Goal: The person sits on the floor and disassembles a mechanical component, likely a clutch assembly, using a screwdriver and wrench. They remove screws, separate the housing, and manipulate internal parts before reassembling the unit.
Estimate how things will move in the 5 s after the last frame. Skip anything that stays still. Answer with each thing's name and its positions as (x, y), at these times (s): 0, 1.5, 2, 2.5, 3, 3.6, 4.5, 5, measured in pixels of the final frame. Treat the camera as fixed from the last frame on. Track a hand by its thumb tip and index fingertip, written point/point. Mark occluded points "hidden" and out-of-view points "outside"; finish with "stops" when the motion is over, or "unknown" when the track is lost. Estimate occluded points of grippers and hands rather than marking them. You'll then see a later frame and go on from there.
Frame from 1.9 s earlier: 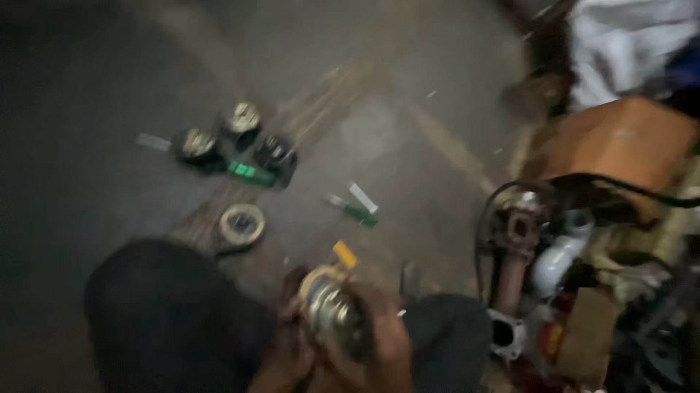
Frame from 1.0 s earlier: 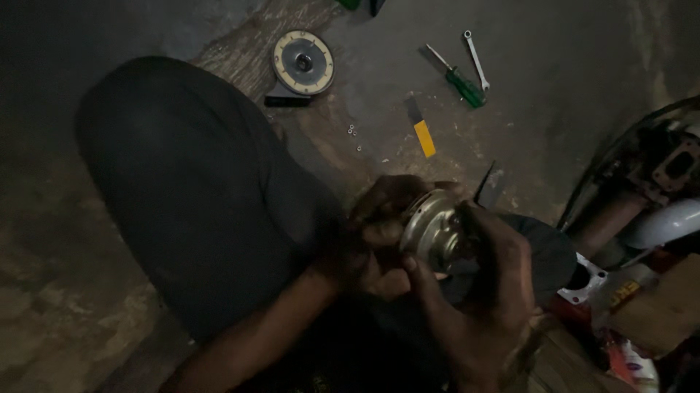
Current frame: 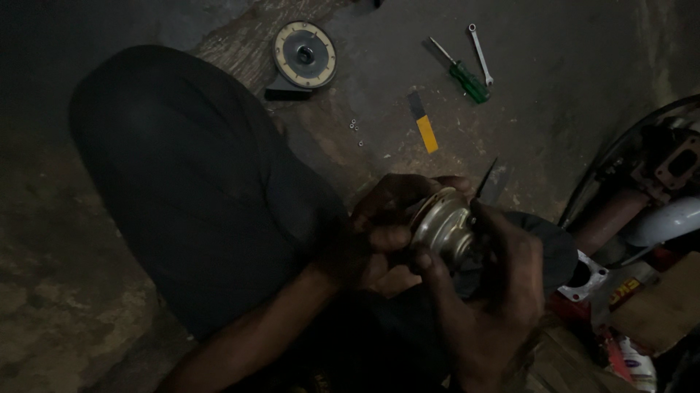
domed metal horn housing: (446, 231) (442, 257) (463, 261) (452, 240) hidden hidden hidden hidden
flat metal diaphragm disc: hidden hidden hidden (469, 232) (465, 224) (487, 226) (495, 255) (499, 245)
left hand: (410, 258)/(425, 198) (406, 292)/(420, 239) (463, 320)/(467, 254) (454, 248)/(442, 178) (453, 187)/(495, 183) (490, 277)/(506, 173) (512, 320)/(506, 190) (473, 265)/(503, 175)
right hand: (423, 250)/(481, 210) (410, 273)/(470, 231) (422, 315)/(529, 247) (462, 261)/(495, 235) (487, 234)/(465, 215) (512, 237)/(480, 214) (458, 319)/(559, 204) (461, 301)/(558, 197)

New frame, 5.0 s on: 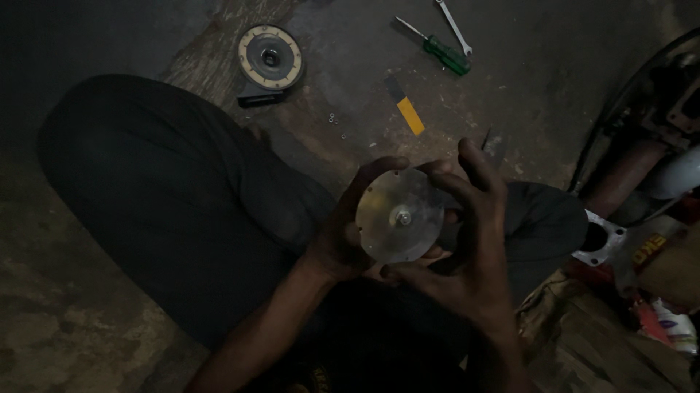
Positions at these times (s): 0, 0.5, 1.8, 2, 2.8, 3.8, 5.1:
domed metal horn housing: hidden hidden hidden hidden hidden (358, 201) (397, 250)
black snail horn body: (269, 62) (269, 62) (337, 56) (352, 61) (354, 46) (474, 163) (473, 209)
flat metal diaphragm disc: (400, 216) (402, 214) (374, 248) (378, 242) (344, 177) (380, 196) hidden
left hand: (366, 235)/(404, 158) (357, 224)/(404, 158) (386, 268)/(378, 206) (386, 270)/(374, 215) (301, 182)/(354, 140) (373, 234)/(366, 149) (371, 211)/(425, 228)
right hand: (383, 266)/(442, 169) (380, 261)/(451, 166) (366, 67)/(369, 42) (379, 74)/(376, 37) (362, 45)/(356, 8) (479, 197)/(473, 168) (467, 230)/(452, 209)

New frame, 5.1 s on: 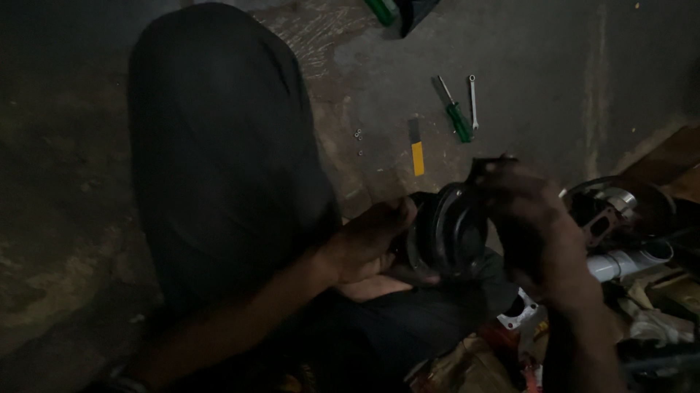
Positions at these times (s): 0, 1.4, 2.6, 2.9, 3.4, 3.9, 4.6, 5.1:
domed metal horn housing: (411, 235) hidden hidden hidden hidden (442, 267) (420, 277) (431, 283)
black snail horn body: (459, 227) (445, 248) (439, 254) (443, 249) (441, 245) (441, 222) (419, 233) (416, 235)
left hand: (407, 194)/(434, 225) (415, 239)/(446, 211) (411, 232)/(440, 229) (405, 241)/(434, 241) (391, 324)/(422, 262) (423, 233)/(424, 202) (409, 233)/(462, 248) (403, 229)/(446, 248)
right hand: (486, 227)/(497, 203) (464, 259)/(488, 258) (452, 267)/(468, 270) (448, 273)/(457, 270) (404, 258)/(465, 238) (465, 291)/(451, 262) (466, 307)/(504, 275) (404, 297)/(467, 274)

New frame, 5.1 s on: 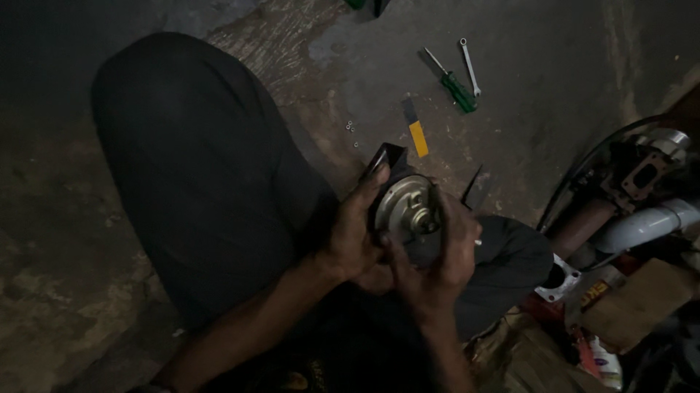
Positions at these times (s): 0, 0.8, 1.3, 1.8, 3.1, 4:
domed metal horn housing: (410, 211) (464, 238) (457, 248) (460, 233) stops
black snail horn body: (390, 170) (381, 169) (383, 160) (412, 165) (415, 157) (415, 154)
flat metal diaphragm disc: hidden (396, 206) (397, 197) (432, 206) (428, 198) (427, 195)
tan gasket ring: hidden (370, 215) (372, 204) (410, 211) (424, 203) (422, 201)
left hand: (376, 166)/(423, 179) (363, 164)/(418, 179) (368, 155)/(418, 170) (435, 267)/(405, 168) (437, 254)/(407, 152) (400, 155)/(450, 170)
right hand: (390, 231)/(439, 194) (447, 253)/(487, 227) (454, 252)/(485, 232) (450, 216)/(460, 203) (441, 209)/(466, 201) (440, 207)/(455, 197)

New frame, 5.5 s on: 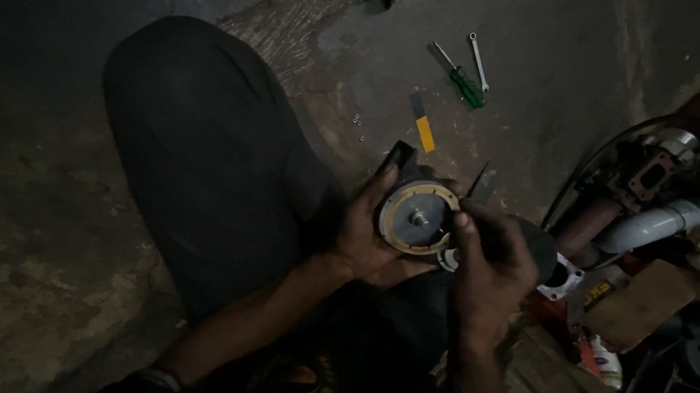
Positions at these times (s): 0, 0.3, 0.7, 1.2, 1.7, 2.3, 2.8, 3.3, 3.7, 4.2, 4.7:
right hand: (460, 217)/(465, 208) (459, 211)/(464, 202) (477, 222)/(477, 210) (462, 208)/(462, 204) (458, 210)/(461, 205) (460, 209)/(465, 202) (461, 206)/(467, 200) (450, 203)/(462, 195) (448, 201)/(460, 199) (449, 202)/(461, 199) (442, 199)/(456, 191)

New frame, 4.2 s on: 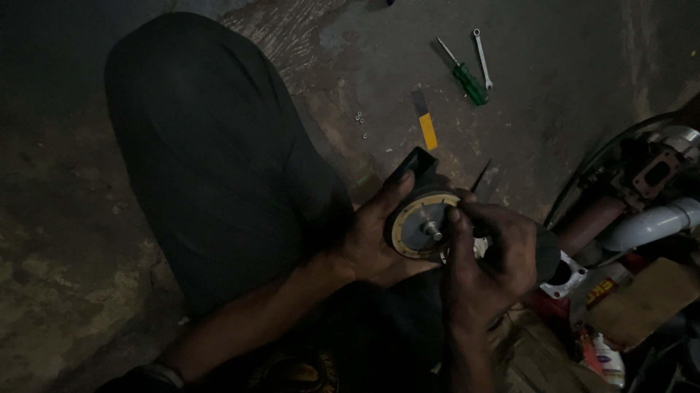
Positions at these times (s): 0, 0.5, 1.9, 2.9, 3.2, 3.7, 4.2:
domed metal horn housing: (476, 248) (476, 248) (476, 248) (475, 227) (431, 197) (414, 192) (424, 203)
black snail horn body: (422, 178) (421, 177) (402, 164) (395, 150) (396, 159) (396, 158) (403, 164)
flat metal diaphragm disc: (425, 226) (424, 224) (415, 205) (410, 192) hidden hidden hidden
tan gasket ring: (397, 229) (397, 228) (385, 207) (385, 193) (399, 181) (398, 186) (398, 192)
left hand: (402, 175)/(456, 197) (406, 176)/(451, 194) (384, 156)/(443, 173) (380, 151)/(433, 162) (387, 155)/(433, 166) (388, 157)/(434, 168) (393, 159)/(441, 176)
right hand: (459, 210)/(471, 207) (452, 206)/(465, 199) (438, 223)/(451, 214) (448, 238)/(489, 208) (404, 220)/(448, 183) (396, 223)/(441, 180) (408, 238)/(443, 191)

